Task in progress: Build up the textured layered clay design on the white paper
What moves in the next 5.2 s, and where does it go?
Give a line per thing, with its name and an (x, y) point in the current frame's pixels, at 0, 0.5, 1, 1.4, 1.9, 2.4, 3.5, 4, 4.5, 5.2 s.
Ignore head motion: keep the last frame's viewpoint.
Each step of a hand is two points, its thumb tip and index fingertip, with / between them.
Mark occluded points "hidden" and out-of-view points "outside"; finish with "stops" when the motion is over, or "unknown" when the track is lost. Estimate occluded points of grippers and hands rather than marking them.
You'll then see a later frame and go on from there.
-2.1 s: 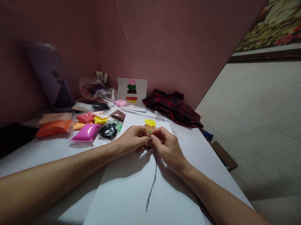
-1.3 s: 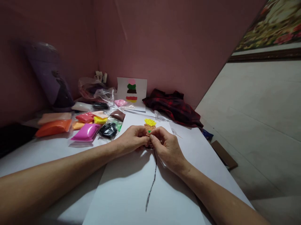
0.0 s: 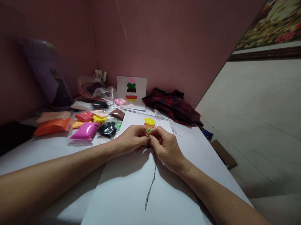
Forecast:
left hand: (149, 140)/(148, 140) (150, 141)/(148, 140) (149, 141)/(147, 140) (149, 141)/(148, 140) (151, 137)/(148, 138) (152, 137)/(149, 138) (151, 134)/(148, 135) (153, 134)/(148, 135) (152, 135)/(148, 137) (152, 132)/(147, 135)

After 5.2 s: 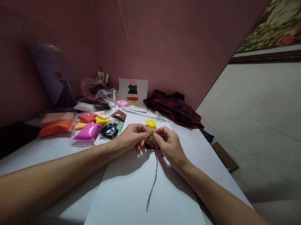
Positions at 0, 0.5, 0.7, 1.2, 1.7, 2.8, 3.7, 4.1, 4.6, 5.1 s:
left hand: (154, 133)/(149, 136) (153, 135)/(150, 136) (152, 136)/(150, 137) (155, 135)/(151, 135) (153, 134)/(149, 137) (153, 135)/(149, 136) (152, 137)/(150, 138) (151, 139)/(150, 138) stops

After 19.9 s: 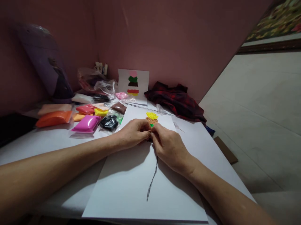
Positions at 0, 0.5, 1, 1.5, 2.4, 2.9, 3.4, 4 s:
left hand: (150, 134)/(150, 135) (150, 134)/(150, 135) (150, 134)/(151, 132) (150, 131)/(150, 130) (152, 129)/(149, 130) (154, 125)/(150, 129) (154, 125)/(151, 129) (155, 126)/(150, 131)
right hand: (154, 134)/(152, 136) (154, 135)/(152, 135) (154, 130)/(152, 133) (154, 127)/(152, 131) stops

